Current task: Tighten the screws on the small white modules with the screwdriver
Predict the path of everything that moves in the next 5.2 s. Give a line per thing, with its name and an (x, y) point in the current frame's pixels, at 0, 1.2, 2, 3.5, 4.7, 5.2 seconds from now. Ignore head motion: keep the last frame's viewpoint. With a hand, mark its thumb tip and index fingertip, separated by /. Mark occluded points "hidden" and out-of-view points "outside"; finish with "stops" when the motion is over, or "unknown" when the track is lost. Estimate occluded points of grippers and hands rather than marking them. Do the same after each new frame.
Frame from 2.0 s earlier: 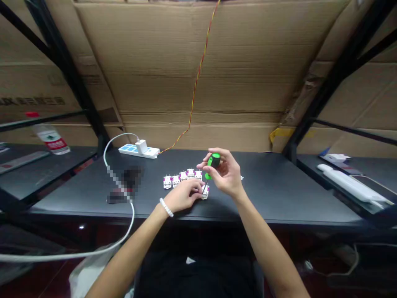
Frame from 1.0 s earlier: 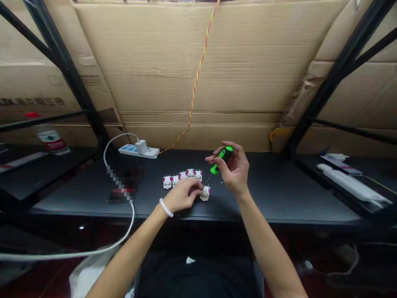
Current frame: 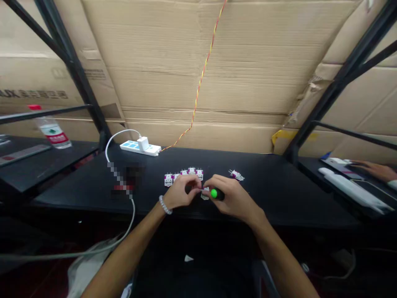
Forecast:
green and black screwdriver: (216, 194) (214, 197) (215, 197) (216, 197) (250, 179) (237, 172)
small white and magenta module: (205, 194) (206, 193) (207, 190) (209, 189) (212, 190) (213, 190)
left hand: (201, 191)/(200, 192) (201, 193)/(203, 196) (203, 192)/(206, 197) (206, 192)/(209, 196) (209, 193)/(212, 196) (210, 193)/(212, 197)
right hand: (207, 193)/(204, 192) (211, 198)/(204, 198) (213, 199)/(205, 199) (216, 199)/(209, 199) (246, 174)/(240, 162) (241, 167)/(236, 159)

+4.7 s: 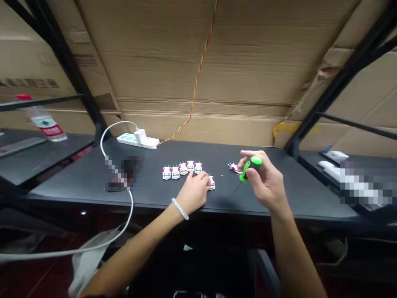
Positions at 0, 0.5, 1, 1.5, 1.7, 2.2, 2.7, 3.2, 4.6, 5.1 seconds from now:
green and black screwdriver: (249, 171) (236, 165) (232, 166) (217, 159) (218, 159) (219, 161) (219, 158) (218, 158) (222, 158) (221, 158)
right hand: (246, 167)/(240, 154) (240, 160)/(235, 151) (235, 162)/(231, 153) (216, 156)/(211, 138) (217, 156)/(213, 141) (220, 158)/(213, 144) (220, 155)/(218, 140) (212, 158)/(215, 140) (217, 157)/(218, 143) (223, 155)/(221, 139)

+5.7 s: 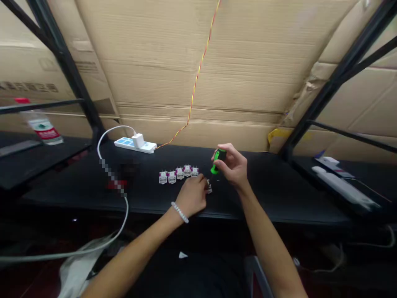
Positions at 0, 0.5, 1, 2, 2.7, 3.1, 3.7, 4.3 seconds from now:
left hand: (204, 190)/(207, 192) (206, 190)/(207, 191) (205, 190)/(207, 191) (204, 190)/(207, 193) (204, 198)/(206, 201) stops
right hand: (213, 163)/(216, 148) (216, 163)/(215, 148) (214, 162)/(216, 148) (214, 166)/(212, 150) (212, 172)/(212, 153) (221, 166)/(215, 150) (218, 167)/(212, 153) (217, 167)/(210, 150)

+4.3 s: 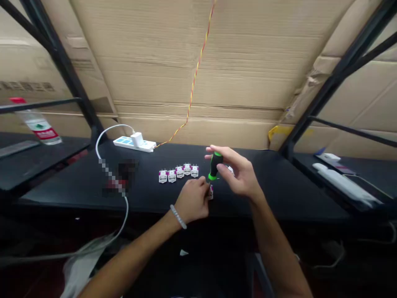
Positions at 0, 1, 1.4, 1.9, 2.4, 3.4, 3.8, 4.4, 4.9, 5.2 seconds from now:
green and black screwdriver: (214, 168) (215, 172) (213, 171) (214, 171) (218, 172) (234, 166) (278, 162) (284, 162) (278, 163) (280, 164)
left hand: (207, 196)/(208, 198) (207, 197)/(208, 198) (206, 197)/(208, 197) (207, 197)/(209, 197) (206, 198)/(209, 197) (207, 196)/(208, 197) (204, 180)/(208, 182) (216, 179)/(215, 178) (212, 176)/(215, 178) (207, 170)/(209, 173)
right hand: (217, 166)/(209, 148) (208, 173)/(207, 157) (216, 169)/(208, 155) (218, 169)/(209, 153) (205, 164)/(214, 161) (237, 162)/(244, 145) (287, 156)/(305, 140) (292, 158)/(310, 141) (284, 159)/(302, 141) (286, 159)/(302, 142)

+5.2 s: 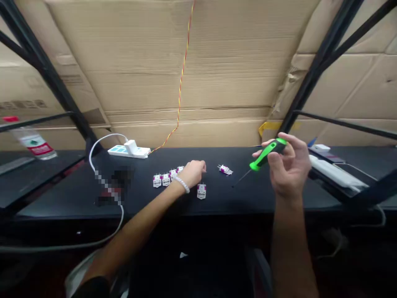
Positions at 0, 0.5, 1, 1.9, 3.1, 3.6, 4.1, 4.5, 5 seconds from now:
green and black screwdriver: (262, 159) (258, 158) (257, 160) (256, 160) (217, 169) (215, 172) (215, 170) stops
left hand: (200, 171)/(204, 174) (195, 184)/(199, 188) (201, 193)/(205, 198) (202, 192)/(205, 198) (204, 194)/(207, 200) stops
right hand: (267, 153)/(279, 137) (263, 155)/(274, 137) (261, 156)/(273, 138) (259, 159)/(271, 138) (217, 170)/(221, 153) (215, 174)/(219, 158) (215, 171)/(218, 153) (218, 168)/(217, 149) (215, 169)/(216, 150)

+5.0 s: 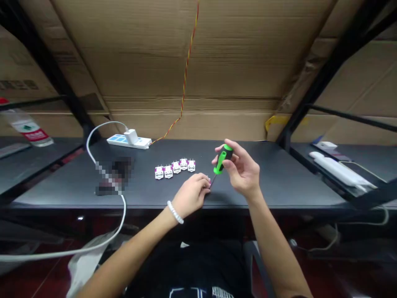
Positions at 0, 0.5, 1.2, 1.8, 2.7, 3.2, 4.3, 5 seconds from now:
right hand: (222, 163)/(225, 142) (227, 160)/(222, 143) (216, 164)/(220, 146) (225, 164)/(222, 147) (211, 163)/(223, 142) (213, 167)/(218, 146) (219, 165)/(219, 148) (223, 163)/(220, 144)

